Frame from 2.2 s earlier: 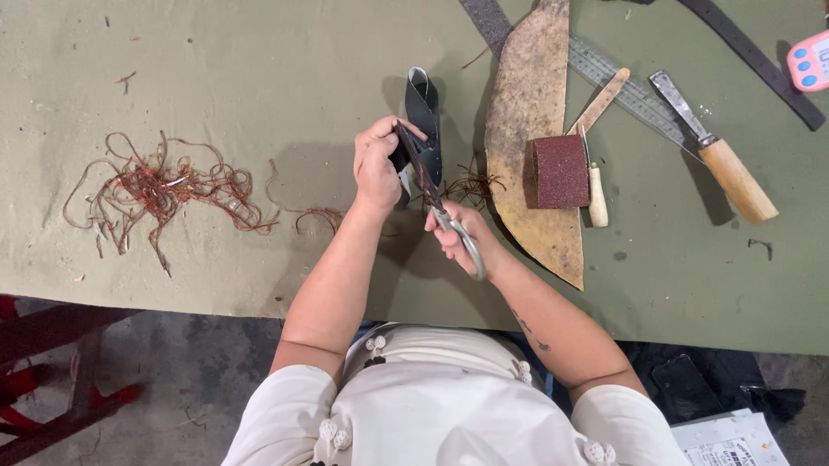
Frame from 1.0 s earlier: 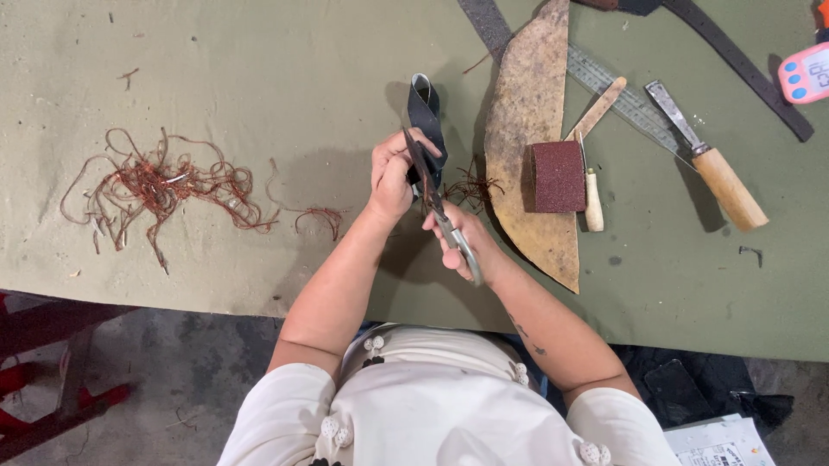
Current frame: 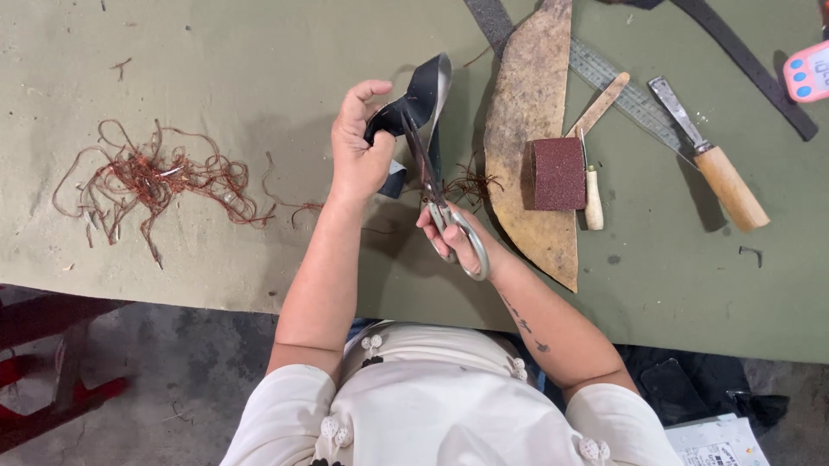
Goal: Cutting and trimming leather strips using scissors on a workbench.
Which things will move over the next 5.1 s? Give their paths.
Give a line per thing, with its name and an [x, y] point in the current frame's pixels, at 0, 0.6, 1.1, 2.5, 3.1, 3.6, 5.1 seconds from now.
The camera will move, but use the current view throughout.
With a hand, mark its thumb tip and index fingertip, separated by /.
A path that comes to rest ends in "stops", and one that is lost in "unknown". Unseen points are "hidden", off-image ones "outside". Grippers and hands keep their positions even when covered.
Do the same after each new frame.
large metal scissors: [437, 199] [431, 203] [435, 203] [533, 162] [523, 158] [602, 158] [441, 198]
black leather strip with grey backing: [421, 97] [431, 99] [433, 101] [478, 122] [465, 132] [510, 153] [446, 118]
left hand: [377, 138]/[389, 94] [382, 141]/[395, 98] [390, 143]/[408, 109] [468, 170]/[475, 166] [476, 189]/[474, 187] [453, 178]/[464, 167] [388, 135]/[406, 111]
right hand: [452, 233]/[420, 228] [450, 241]/[418, 229] [456, 254]/[423, 226] [471, 182]/[488, 173] [474, 179]/[489, 168] [545, 153]/[565, 152] [467, 229]/[434, 237]

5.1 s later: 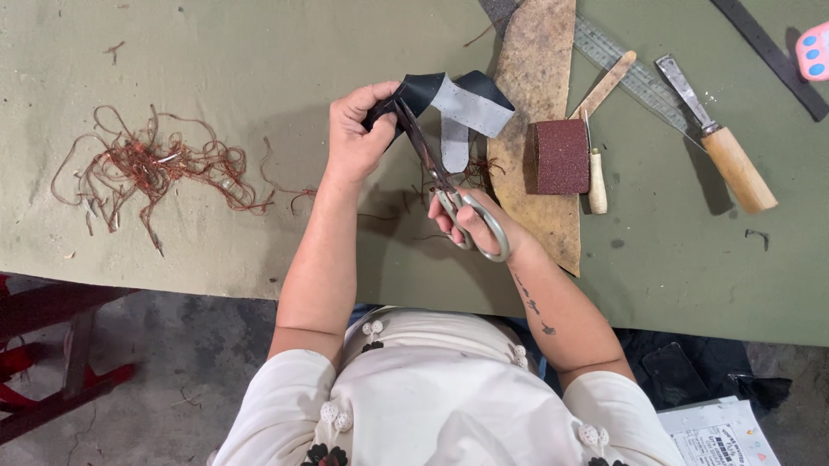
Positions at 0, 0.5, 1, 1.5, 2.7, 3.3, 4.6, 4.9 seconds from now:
large metal scissors: [442, 181] [447, 178] [443, 180] [441, 187] [449, 174] [430, 186] [514, 152] [559, 146]
black leather strip with grey backing: [447, 98] [453, 99] [452, 102] [468, 114] [467, 99] [434, 100] [457, 123] [468, 158]
left hand: [388, 117]/[405, 91] [396, 115]/[407, 93] [402, 117]/[400, 124] [409, 130]/[398, 141] [418, 127]/[411, 139] [369, 130]/[359, 128] [431, 154]/[418, 159] [445, 170]/[426, 167]
right hand: [468, 212]/[435, 221] [472, 210]/[438, 214] [468, 218]/[435, 215] [457, 231]/[434, 218] [472, 236]/[434, 203] [474, 223]/[426, 226] [464, 171]/[477, 158] [500, 152]/[514, 146]

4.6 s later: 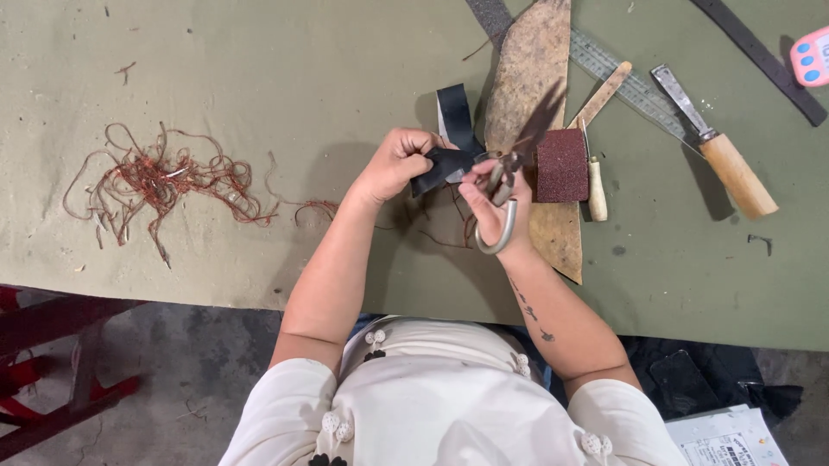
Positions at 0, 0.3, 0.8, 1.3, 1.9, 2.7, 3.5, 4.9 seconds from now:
large metal scissors: [512, 163] [556, 156] [517, 159] [528, 152] [555, 136] [528, 144] [599, 142] [470, 175]
black leather strip with grey backing: [456, 136] [467, 170] [469, 160] [452, 156] [455, 151] [464, 135] [514, 120] [456, 91]
left hand: [431, 166]/[418, 171] [445, 181]/[426, 179] [459, 183]/[453, 185] [470, 180]/[474, 175] [472, 166]/[480, 160] [458, 143]/[463, 141] [473, 168]/[477, 159] [405, 131]/[413, 104]
right hand: [463, 182]/[476, 169] [498, 163]/[512, 157] [469, 167]/[488, 157] [478, 166]/[496, 156] [495, 158]/[510, 153] [484, 176]/[489, 161] [537, 146]/[550, 146] [461, 192]/[451, 200]

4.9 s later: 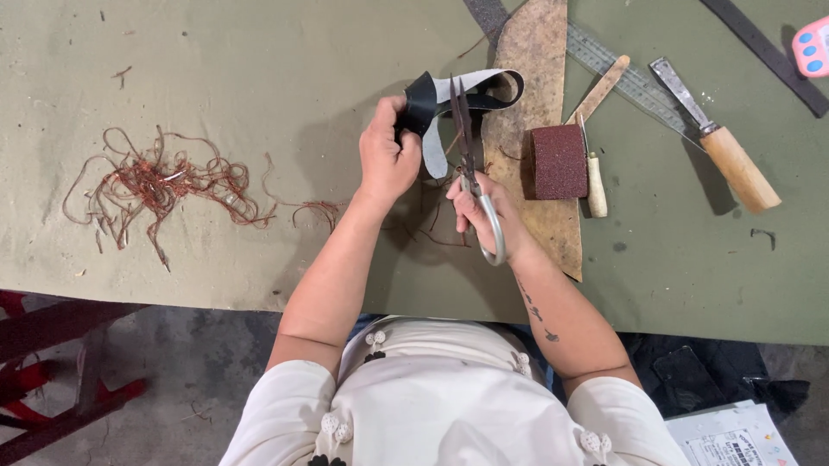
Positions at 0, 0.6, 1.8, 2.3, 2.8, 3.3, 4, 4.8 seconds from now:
large metal scissors: [469, 175] [462, 182] [445, 195] [446, 193] [459, 180] [455, 171] [434, 189] [445, 190]
black leather strip with grey backing: [453, 91] [447, 93] [471, 104] [484, 126] [463, 105] [471, 115] [465, 91] [470, 96]
left hand: [403, 131]/[411, 104] [386, 110]/[365, 72] [413, 138]/[418, 98] [411, 140]/[409, 153] [370, 109]/[361, 111] [369, 96]/[370, 100] [390, 108]/[378, 77] [391, 118]/[397, 91]
right hand: [460, 192]/[450, 200] [478, 221]/[441, 215] [450, 219]/[438, 225] [460, 240]/[429, 214] [479, 246]/[439, 206] [463, 214]/[435, 199] [460, 218]/[421, 226] [431, 216]/[429, 215]

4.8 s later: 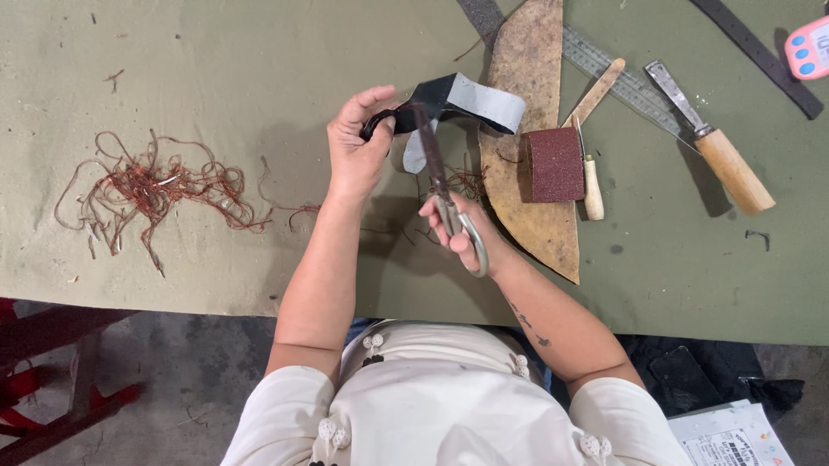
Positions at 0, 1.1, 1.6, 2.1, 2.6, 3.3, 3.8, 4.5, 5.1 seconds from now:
large metal scissors: [442, 192] [431, 194] [458, 175] [435, 190] [429, 192] [529, 147] [518, 148] [501, 158] [479, 174]
black leather strip with grey backing: [466, 97] [460, 93] [472, 94] [458, 93] [453, 95] [456, 98] [453, 97] [448, 97] [446, 90]
left hand: [388, 119]/[393, 93] [384, 107]/[391, 99] [445, 154]/[442, 134] [396, 111]/[402, 109] [383, 122]/[385, 102] [433, 141]/[436, 115] [450, 151]/[451, 129] [437, 133]/[444, 123] [403, 111]/[408, 96]
right hand: [429, 217]/[426, 217] [453, 253]/[417, 222] [464, 235]/[428, 194] [454, 247]/[413, 223] [455, 243]/[417, 234] [476, 173]/[482, 153] [463, 181]/[471, 164] [451, 198]/[460, 181] [439, 216]/[446, 193]

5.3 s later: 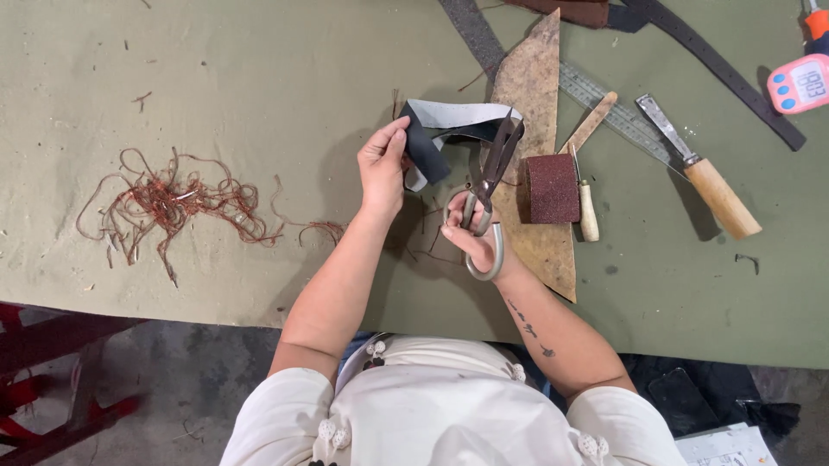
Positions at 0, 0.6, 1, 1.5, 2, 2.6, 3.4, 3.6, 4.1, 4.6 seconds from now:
large metal scissors: [484, 190] [487, 187] [488, 184] [532, 180] [600, 185] [704, 208] [714, 186] [695, 164] [640, 139] [599, 133]
black leather strip with grey backing: [447, 115] [439, 112] [445, 112] [481, 162] [548, 184] [538, 161] [484, 136] stops
small bunch of brown trimmings: [431, 223] [431, 223] [431, 223] [431, 223] [431, 223] [431, 223] [431, 223] [431, 223] [478, 221] [427, 212]
left hand: [398, 132]/[400, 118] [385, 125]/[377, 103] [395, 127]/[404, 114] [471, 227]/[471, 221] [475, 224]/[483, 201] [425, 148]/[422, 146] [376, 115]/[366, 92] [392, 124]/[359, 90] [504, 230]/[494, 174] [446, 220]/[434, 172]
right hand: [444, 227]/[451, 205] [446, 220]/[453, 197] [449, 217]/[453, 199] [501, 194]/[499, 177] [525, 186]/[551, 165] [635, 172]/[659, 173] [649, 156]/[696, 166] [641, 155]/[666, 151] [588, 147]/[618, 136] [556, 149]/[585, 139]

